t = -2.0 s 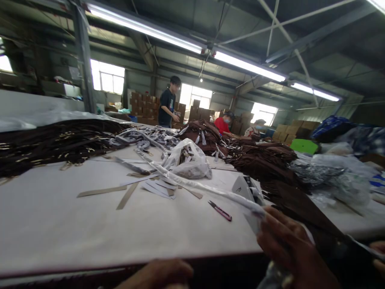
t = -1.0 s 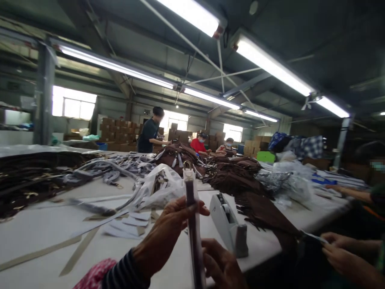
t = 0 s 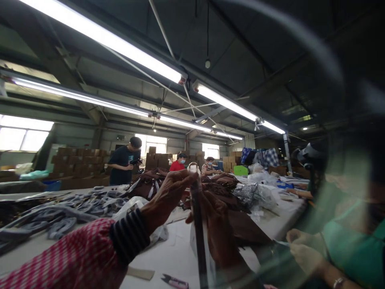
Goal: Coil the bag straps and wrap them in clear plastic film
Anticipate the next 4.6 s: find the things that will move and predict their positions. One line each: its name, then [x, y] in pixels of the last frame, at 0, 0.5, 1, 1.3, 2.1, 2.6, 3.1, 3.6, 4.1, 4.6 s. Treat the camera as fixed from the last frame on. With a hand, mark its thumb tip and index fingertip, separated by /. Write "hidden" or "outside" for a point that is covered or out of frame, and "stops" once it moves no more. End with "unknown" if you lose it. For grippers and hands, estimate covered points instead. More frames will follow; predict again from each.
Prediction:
bag strap in clear plastic sleeve: [198, 221] [189, 193] [190, 219] [188, 230] [169, 256] outside outside outside outside outside
left hand: [204, 174]/[204, 185] [168, 146]/[180, 165] [193, 220]/[193, 235] [186, 245]/[193, 251] [179, 235]/[178, 233] outside/[171, 288] outside outside outside outside
right hand: [197, 191]/[191, 199] [202, 196]/[197, 202] [195, 213]/[188, 209] [197, 215]/[185, 214] [158, 282]/outside outside [177, 266]/[181, 278] [173, 281]/outside outside outside

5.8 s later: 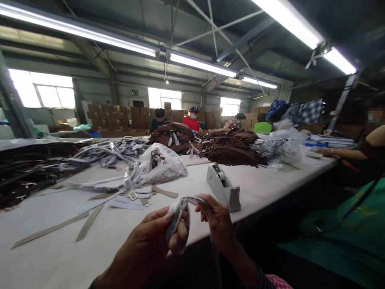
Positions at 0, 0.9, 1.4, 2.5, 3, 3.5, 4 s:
bag strap in clear plastic sleeve: [179, 218] [187, 198] [197, 223] [163, 174] [189, 226] [180, 202] [178, 205]
left hand: [179, 212]/[187, 221] [194, 208]/[198, 200] [190, 250]/[189, 244] [169, 173]/[170, 169] [184, 252]/[181, 256] unknown
right hand: [199, 203]/[193, 203] [191, 242]/[182, 257] [212, 203]/[215, 208] [187, 250]/[179, 273] [205, 208]/[208, 208] [189, 212]/[184, 218] [183, 238]/[173, 248]

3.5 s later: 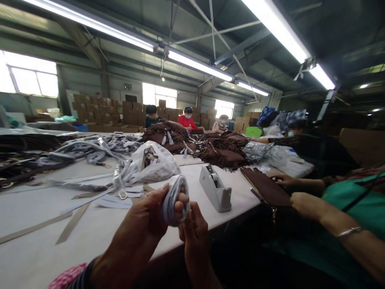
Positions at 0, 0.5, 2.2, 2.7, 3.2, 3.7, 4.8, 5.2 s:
bag strap in clear plastic sleeve: [174, 201] [172, 205] [135, 209] [132, 214] [145, 221] [148, 216] [135, 185] [131, 192]
right hand: [184, 211]/[177, 217] [177, 237]/[166, 247] [150, 207]/[148, 210] [143, 222]/[142, 222] [153, 232]/[149, 228] [150, 227]/[149, 225] [161, 192]/[160, 196] [162, 185]/[162, 189]

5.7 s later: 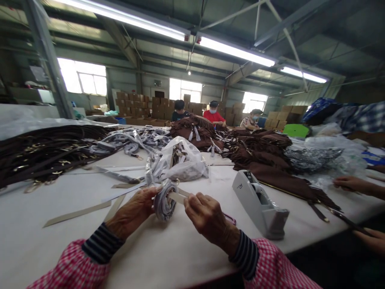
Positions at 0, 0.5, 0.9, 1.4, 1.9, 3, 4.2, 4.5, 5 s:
bag strap in clear plastic sleeve: [164, 201] [164, 202] [176, 200] [182, 214] [180, 226] [179, 211] [173, 201] [173, 196] [180, 202]
paper band strip: [178, 197] [176, 197] [180, 222] [185, 229] [185, 230] hidden [177, 200] [176, 200] [183, 207]
left hand: [165, 189]/[168, 191] [166, 191]/[166, 199] [177, 212]/[175, 215] [188, 228]/[185, 229] [183, 219]/[181, 218] [186, 231]/[185, 227] [175, 204]/[172, 208] [172, 202]/[171, 200] [181, 210]/[181, 209]
right hand: [187, 205]/[184, 204] [175, 203]/[173, 202] [187, 224]/[179, 222] [189, 224]/[185, 232] [186, 225]/[184, 224] unknown

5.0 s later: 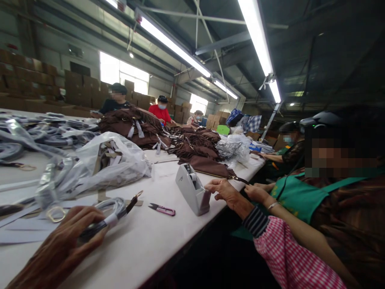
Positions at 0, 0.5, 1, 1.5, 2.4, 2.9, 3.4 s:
bag strap in clear plastic sleeve: [107, 215] [103, 214] [96, 212] [89, 212] [83, 233] [68, 271] [60, 75]
paper band strip: [111, 220] [109, 215] [102, 211] [94, 210] [94, 213] hidden hidden
piece of clear tape: [203, 189] [211, 200] [170, 216] [99, 210] hidden hidden hidden
left hand: [108, 224]/[108, 224] [105, 219]/[100, 218] [100, 213]/[96, 222] [91, 214]/[86, 223] [84, 214]/[89, 230] [89, 240]/[79, 254] [48, 141]/[44, 139]
right hand: [205, 187]/[207, 190] [210, 195]/[213, 200] [170, 217]/[176, 223] [96, 209]/[110, 217] [96, 221]/[106, 230] [105, 234]/[97, 231] [113, 237]/[110, 240]

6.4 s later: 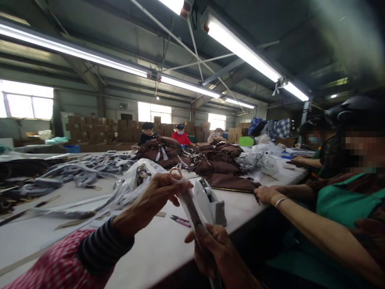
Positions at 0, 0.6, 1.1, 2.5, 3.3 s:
bag strap in clear plastic sleeve: [192, 213] [196, 202] [194, 219] [179, 226] [178, 258]
left hand: [194, 182]/[187, 201] [193, 171]/[188, 183] [196, 215]/[196, 239] [188, 220]/[190, 220] [164, 281]/outside
right hand: [199, 223]/[187, 240] [197, 197]/[189, 215] [205, 213]/[197, 204] [176, 247]/[164, 267] [192, 247]/[195, 244]

